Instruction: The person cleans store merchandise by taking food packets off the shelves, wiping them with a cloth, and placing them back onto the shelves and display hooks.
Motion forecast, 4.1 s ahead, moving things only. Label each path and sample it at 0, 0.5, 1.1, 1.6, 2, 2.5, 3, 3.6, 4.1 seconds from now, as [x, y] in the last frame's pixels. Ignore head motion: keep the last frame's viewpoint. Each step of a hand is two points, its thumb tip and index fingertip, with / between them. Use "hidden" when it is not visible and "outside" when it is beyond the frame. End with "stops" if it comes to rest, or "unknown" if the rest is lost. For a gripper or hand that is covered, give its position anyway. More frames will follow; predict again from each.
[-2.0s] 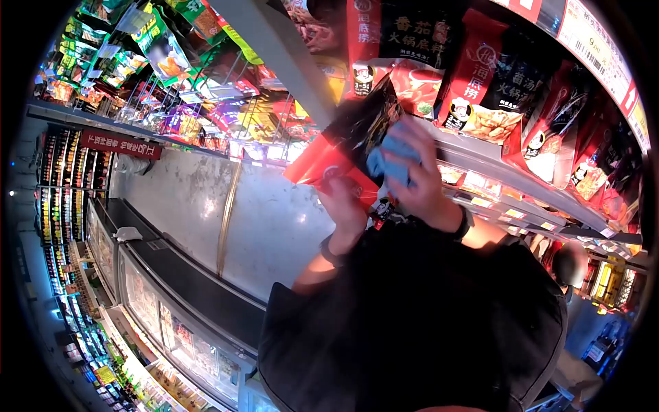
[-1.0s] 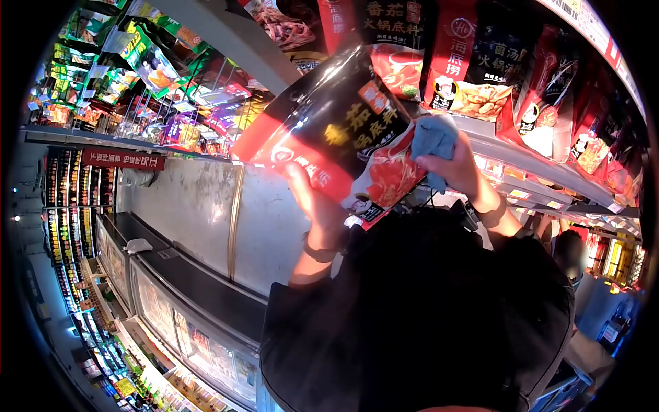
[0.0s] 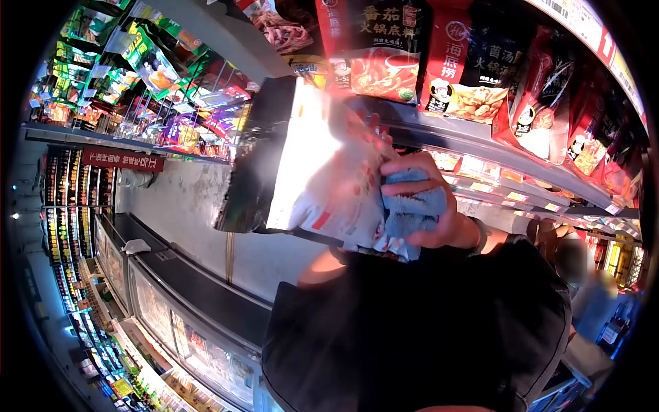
black and red tomato hotpot base packet: [309, 165] [344, 166] [354, 177] [336, 172] [376, 191] [375, 119] [373, 77] [398, 71] [385, 75]
blue cleaning cloth: [414, 208] [403, 201] [399, 204] [391, 220] [418, 176] [450, 160] [472, 131] [482, 167] [441, 165]
left hand: [371, 180]/[341, 145] [368, 177]/[340, 144] [356, 179]/[328, 147] [358, 171]/[332, 140] [375, 172]/[348, 140] [356, 129]/[321, 108] [341, 63]/[318, 58] [407, 83]/[380, 47] [401, 139]/[397, 115]
right hand: [405, 243]/[386, 190] [391, 225]/[376, 183] [399, 230]/[373, 191] [396, 246]/[368, 214] [408, 167]/[384, 131] [420, 187]/[419, 125] [450, 146]/[459, 105] [468, 182]/[468, 147] [428, 182]/[424, 146]

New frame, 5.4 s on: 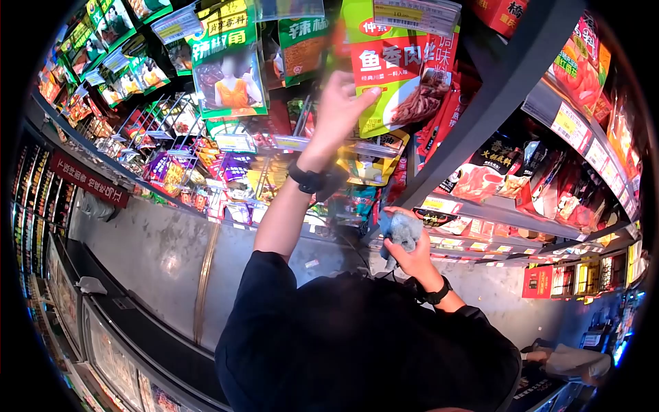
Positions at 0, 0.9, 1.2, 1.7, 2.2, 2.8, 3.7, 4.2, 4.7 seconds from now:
blue cleaning cloth: [402, 233] [399, 238] [393, 238] [394, 218] [338, 216] [289, 195] [272, 200] [274, 221] [282, 202]
lime green and red seasoning packet: [399, 64] [399, 80] [391, 92] [330, 183] [277, 198] [266, 194] [271, 188] [241, 176] [264, 183]
left hand: [374, 90]/[358, 77] [372, 108]/[374, 101] [347, 123]/[350, 120] [303, 223]/[312, 203] [247, 212]/[282, 196] [255, 218]/[285, 199] [260, 217]/[282, 198] [243, 218]/[268, 189] [261, 232]/[278, 197]
right hand: [388, 242]/[390, 219] [388, 248]/[391, 225] [380, 250]/[383, 226] [382, 219]/[381, 197] [320, 233]/[338, 189] [285, 207]/[283, 180] [273, 212]/[263, 188] [272, 234]/[263, 209] [279, 220]/[270, 193]

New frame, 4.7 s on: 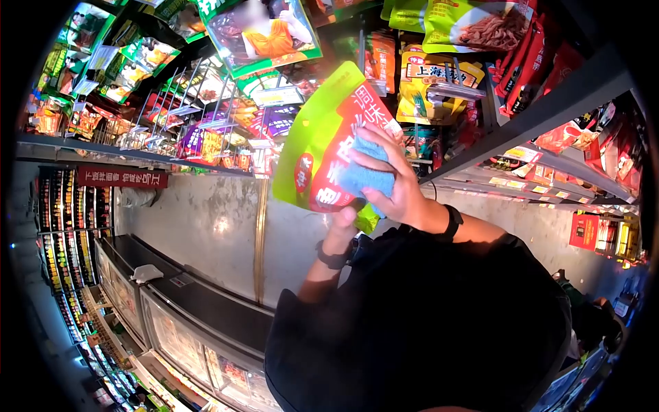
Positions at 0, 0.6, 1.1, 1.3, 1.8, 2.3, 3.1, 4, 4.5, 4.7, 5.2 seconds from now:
blue cleaning cloth: [368, 167] [369, 169] [363, 172] [370, 182] [390, 177] [444, 160] [400, 170] [441, 131] [496, 170] [506, 169] [527, 166]
lime green and red seasoning packet: [338, 144] [345, 150] [363, 152] [361, 156] [380, 157] [403, 165] [374, 154] [368, 139] [470, 112] [457, 135] [462, 106]
left hand: [348, 211]/[353, 157] [346, 199]/[367, 166] [348, 193]/[378, 162] [345, 202]/[376, 166] [363, 172]/[381, 154] [378, 176]/[376, 149] [368, 182]/[381, 164] [390, 208]/[400, 157] [504, 173]/[497, 121] [500, 112]/[444, 32] [493, 48]/[490, 39]
right hand: [365, 188]/[352, 159] [367, 183]/[358, 153] [367, 186]/[355, 160] [371, 195]/[356, 169] [376, 204]/[380, 156] [432, 174]/[415, 156] [394, 187]/[389, 157] [434, 140]/[416, 113] [495, 158]/[488, 131] [512, 166]/[494, 137] [521, 171]/[512, 158]

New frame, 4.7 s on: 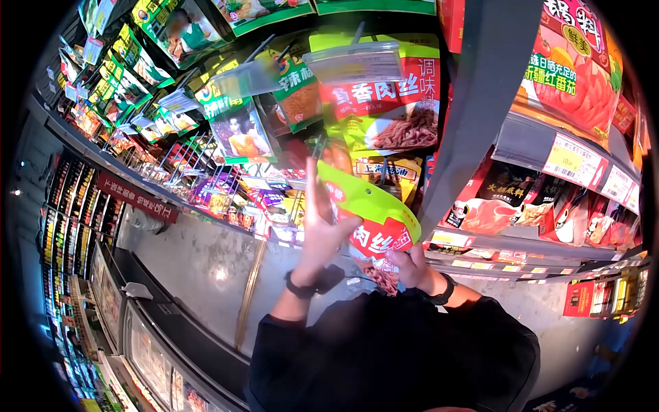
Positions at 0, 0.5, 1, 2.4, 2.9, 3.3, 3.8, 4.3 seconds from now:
blue cleaning cloth: [389, 253] [417, 250] [426, 250] [422, 249] [424, 248] [425, 249] [415, 246] [360, 237]
lime green and red seasoning packet: [371, 225] [368, 203] [363, 154] [391, 113] [391, 104] [385, 107] stops
left hand: [358, 211]/[319, 158] [349, 165]/[353, 156] [338, 101]/[334, 96] [349, 66]/[341, 54] [354, 53]/[345, 44] [343, 63]/[306, 36] [236, 127]/[208, 121] [234, 136]/[216, 125]
right hand: [387, 251]/[377, 228] [407, 255]/[401, 245] [428, 255]/[416, 227] [433, 261]/[419, 230] [436, 262]/[418, 235] [436, 261]/[417, 238] [420, 259]/[410, 238] [361, 247]/[362, 223]

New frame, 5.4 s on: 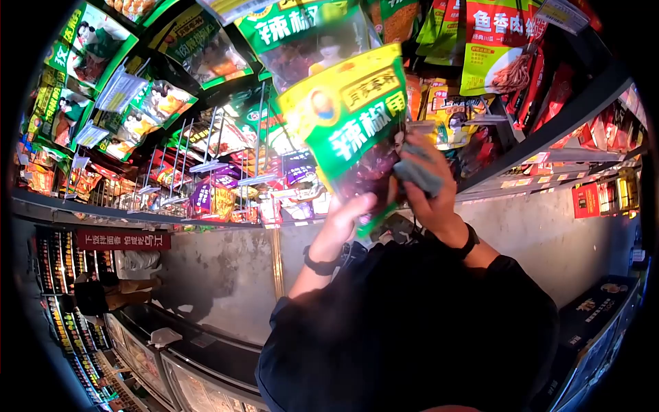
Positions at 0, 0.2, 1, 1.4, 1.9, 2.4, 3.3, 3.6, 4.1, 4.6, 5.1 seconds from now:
blue cleaning cloth: [418, 172] [386, 197] [404, 189] [451, 203] [492, 200] [485, 210] [493, 233] [511, 198] [520, 214] [509, 236] [510, 242]
green and yellow dried chili packet: [352, 134] [344, 137] [373, 168] [417, 162] [477, 173] [466, 173] [473, 190] [475, 217] [495, 214] [483, 204] [468, 196]
left hand: [369, 195]/[375, 165] [362, 194]/[373, 172] [355, 227]/[385, 195] [399, 220]/[421, 196] [460, 216]/[463, 195] [452, 212]/[452, 197] [437, 203]/[469, 190] [459, 226]/[466, 213] [493, 253]/[480, 199] [481, 248]/[470, 193] [479, 251]/[474, 211]
right hand: [402, 186]/[401, 156] [374, 208]/[368, 181] [389, 193]/[385, 161] [437, 208]/[441, 182] [485, 211]/[484, 187] [477, 221]/[479, 200] [480, 246]/[486, 221] [505, 208]/[500, 177] [519, 229]/[505, 188] [510, 248]/[492, 209] [503, 263]/[497, 223]

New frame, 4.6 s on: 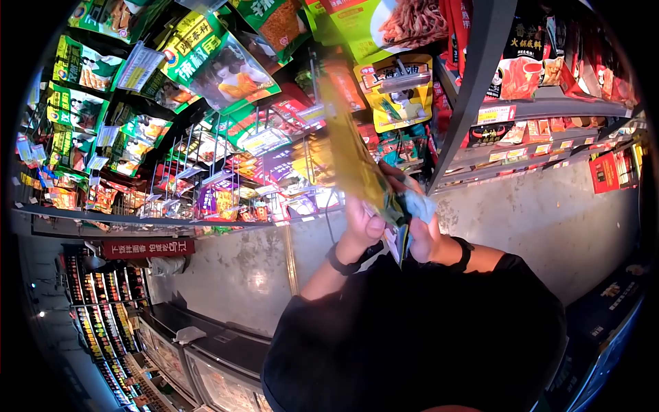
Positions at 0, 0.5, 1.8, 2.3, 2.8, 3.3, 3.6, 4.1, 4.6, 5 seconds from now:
blue cleaning cloth: [417, 205] [400, 211] [418, 180] [366, 141] [305, 103] [220, 59] [204, 50] [204, 54] [201, 50] [212, 51]
green and yellow dried chili packet: [366, 170] [338, 164] [380, 156] [352, 153] [249, 142] [186, 106] [180, 96] [179, 100] [176, 93] [182, 92]
left hand: [375, 220]/[380, 163] [375, 225]/[378, 181] [401, 202]/[368, 148] [316, 134]/[311, 116] [218, 123]/[224, 110] [159, 91]/[163, 83] [153, 79]/[156, 71] [147, 83]/[155, 78] [138, 74]/[151, 65] [152, 74]/[146, 59]
right hand: [412, 220]/[391, 176] [392, 237]/[375, 189] [383, 204]/[379, 161] [387, 139]/[375, 136] [282, 115]/[282, 105] [203, 69]/[210, 64] [188, 56]/[199, 59] [188, 60]/[204, 65] [183, 58]/[197, 58] [190, 60]/[206, 57]

